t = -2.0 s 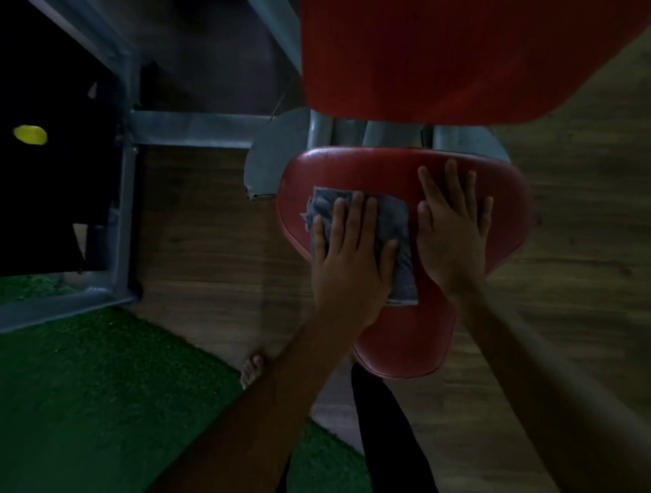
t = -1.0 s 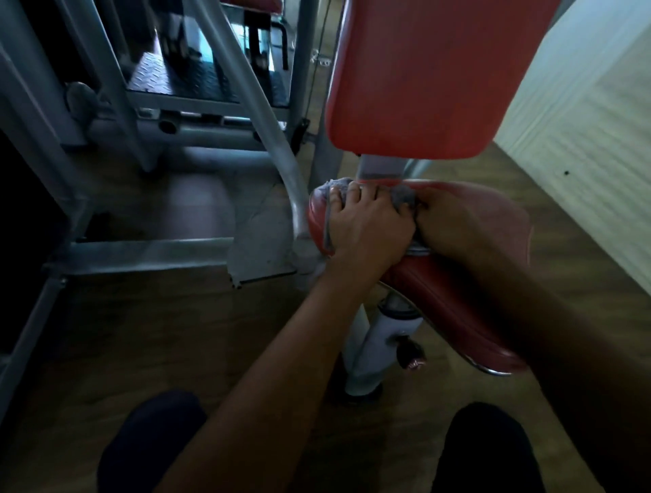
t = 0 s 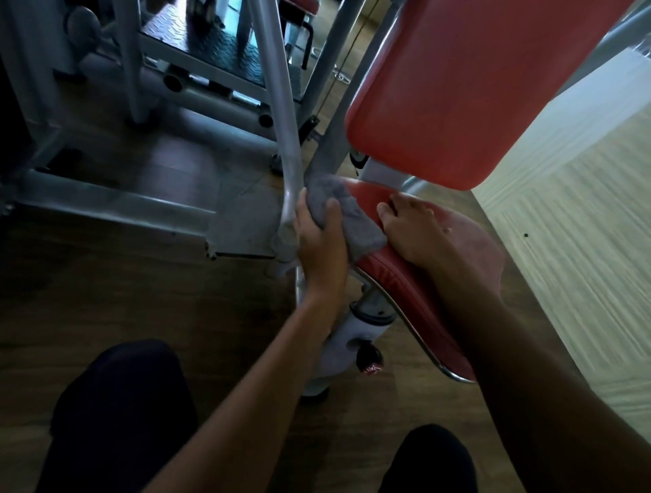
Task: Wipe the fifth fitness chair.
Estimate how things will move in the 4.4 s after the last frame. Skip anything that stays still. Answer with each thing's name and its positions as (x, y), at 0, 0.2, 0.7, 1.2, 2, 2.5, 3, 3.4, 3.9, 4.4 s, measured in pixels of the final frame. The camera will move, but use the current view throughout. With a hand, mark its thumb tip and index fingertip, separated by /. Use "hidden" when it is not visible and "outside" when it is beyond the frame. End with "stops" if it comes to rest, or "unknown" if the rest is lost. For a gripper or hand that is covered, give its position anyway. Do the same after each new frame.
small grey towel: (341, 219) (333, 206) (386, 261) (471, 331) (454, 311) (448, 287) (455, 288) (510, 340) (509, 358) (465, 358)
left hand: (334, 198)/(312, 188) (329, 186)/(326, 183) (386, 257)/(334, 241) (465, 324)/(410, 285) (445, 295)/(393, 264) (479, 287)/(452, 253) (433, 229)/(434, 233) (465, 265)/(465, 260) (470, 263)/(464, 260) (478, 267)/(472, 264)
right hand: (380, 203)/(388, 198) (378, 201)/(384, 200) (441, 250)/(430, 232) (443, 249)/(430, 232) (441, 250)/(431, 233) (499, 258)/(478, 243) (443, 280)/(444, 260) (526, 344)/(511, 331) (471, 357)/(514, 385) (473, 367)/(479, 356)

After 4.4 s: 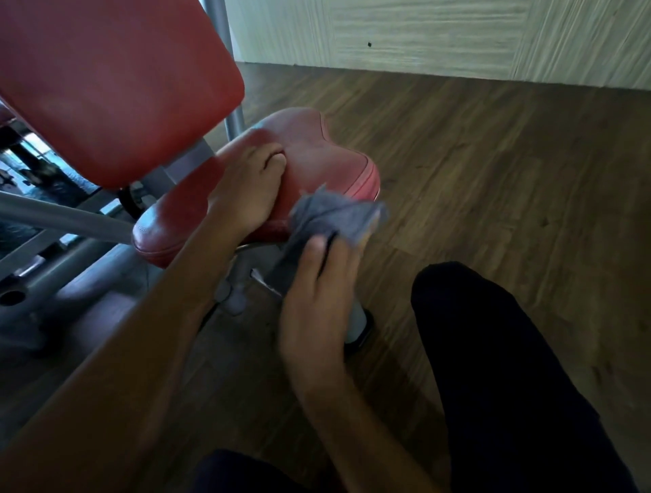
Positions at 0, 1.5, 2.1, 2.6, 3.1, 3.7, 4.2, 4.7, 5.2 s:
small grey towel: (325, 226) (336, 202) (357, 199) (348, 224) (358, 241) (376, 177) (333, 145) (331, 167) (322, 135)
left hand: (280, 152)/(290, 147) (287, 151)/(292, 157) (289, 150)/(293, 156) (288, 149)/(294, 150) (289, 148)/(294, 148) (301, 136)/(296, 150) (307, 130)/(291, 128) (309, 129)/(293, 123) (298, 127)/(288, 117)
right hand: (325, 229)/(341, 208) (321, 216)/(363, 175) (328, 195)/(371, 160) (310, 220)/(356, 174) (300, 232)/(342, 183) (360, 164)/(371, 134) (333, 138)/(320, 124) (332, 172)/(312, 158) (319, 133)/(316, 122)

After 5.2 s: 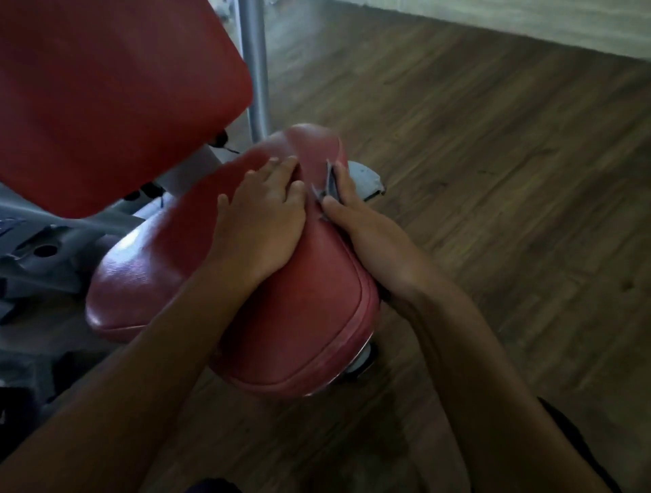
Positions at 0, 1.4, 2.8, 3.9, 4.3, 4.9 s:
small grey towel: (330, 191) (342, 157) (369, 162) (375, 158) (377, 156) (379, 166)
left hand: (299, 176)/(294, 150) (298, 129)/(290, 122) (303, 135)/(288, 125) (295, 134)/(284, 124) stops
right hand: (321, 197)/(328, 165) (337, 173)/(341, 132) (351, 146)/(341, 124) (348, 142)/(338, 126) (350, 142)/(336, 129) (350, 120)/(326, 126)

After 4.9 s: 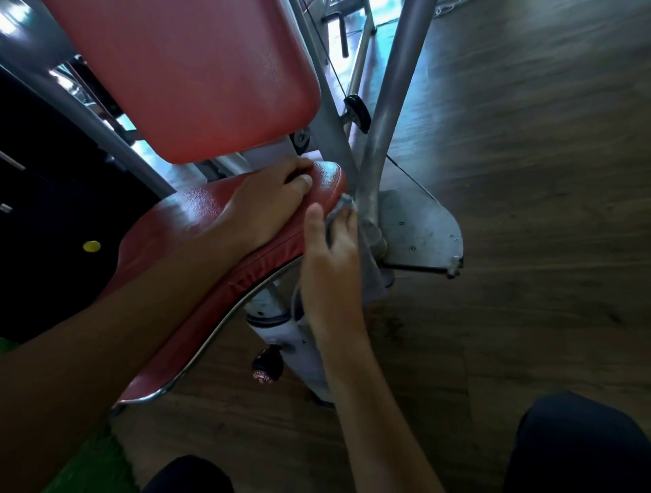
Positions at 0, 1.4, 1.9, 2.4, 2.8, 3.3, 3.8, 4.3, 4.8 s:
small grey towel: (351, 259) (210, 349) (196, 314) (250, 230) (170, 239) (193, 234) (195, 237) outside hidden
left hand: (309, 175)/(318, 158) (198, 246)/(218, 220) (118, 238)/(131, 233) (105, 254)/(128, 232) (111, 252)/(133, 230) (130, 256)/(146, 234) (104, 267)/(133, 240) outside unknown
right hand: (308, 200)/(339, 183) (98, 323)/(189, 265) (65, 336)/(164, 256) (134, 260)/(157, 237) (109, 247)/(138, 206) (156, 247)/(169, 220) (183, 244)/(190, 229) unknown

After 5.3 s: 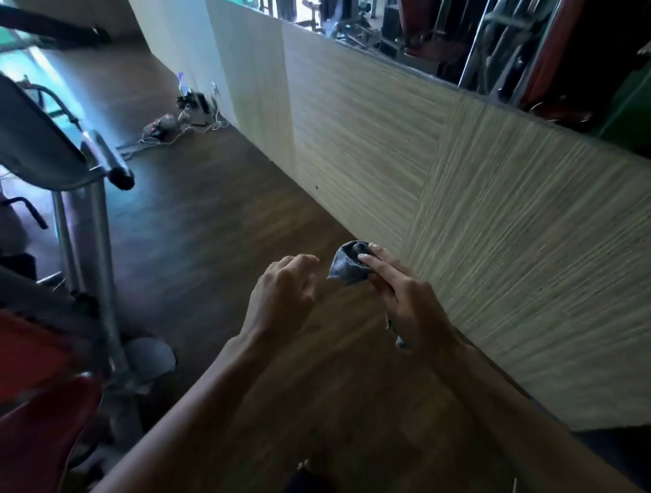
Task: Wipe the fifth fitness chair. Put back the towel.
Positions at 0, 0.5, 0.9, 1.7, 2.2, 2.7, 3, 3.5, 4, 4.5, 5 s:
small grey towel: (356, 266) (347, 142) (309, 90) (177, 45) (112, 32) (49, 22) (25, 17) outside outside outside outside
left hand: (312, 275)/(317, 261) (314, 151)/(316, 147) (277, 96)/(277, 94) (157, 54)/(156, 55) (101, 42)/(100, 44) (38, 28)/(38, 31) (11, 22)/(11, 24) outside outside outside outside
right hand: (369, 277)/(361, 254) (358, 142)/(350, 133) (318, 91)/(311, 85) (184, 45)/(177, 43) (117, 32)/(111, 30) (54, 21)/(48, 20) (30, 17)/(25, 16) outside outside outside outside

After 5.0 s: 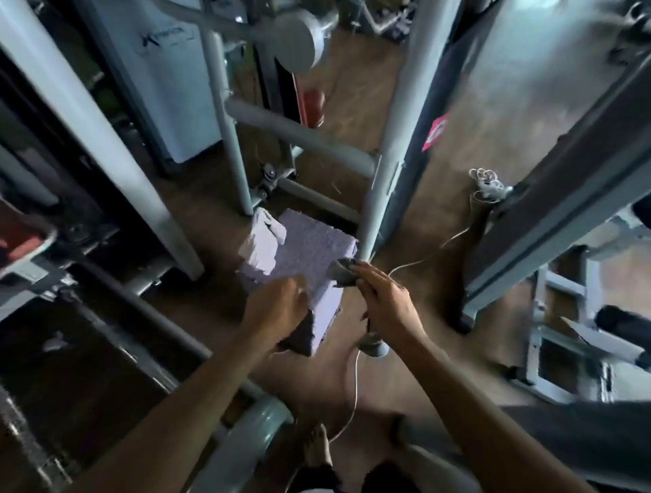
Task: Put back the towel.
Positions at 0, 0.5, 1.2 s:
small grey towel: (348, 276) (306, 208) (309, 250)
left hand: (303, 290)/(302, 290) (297, 235)/(294, 235) (303, 269)/(289, 265)
right hand: (359, 281)/(350, 268) (316, 205)/(306, 201) (317, 251)/(308, 248)

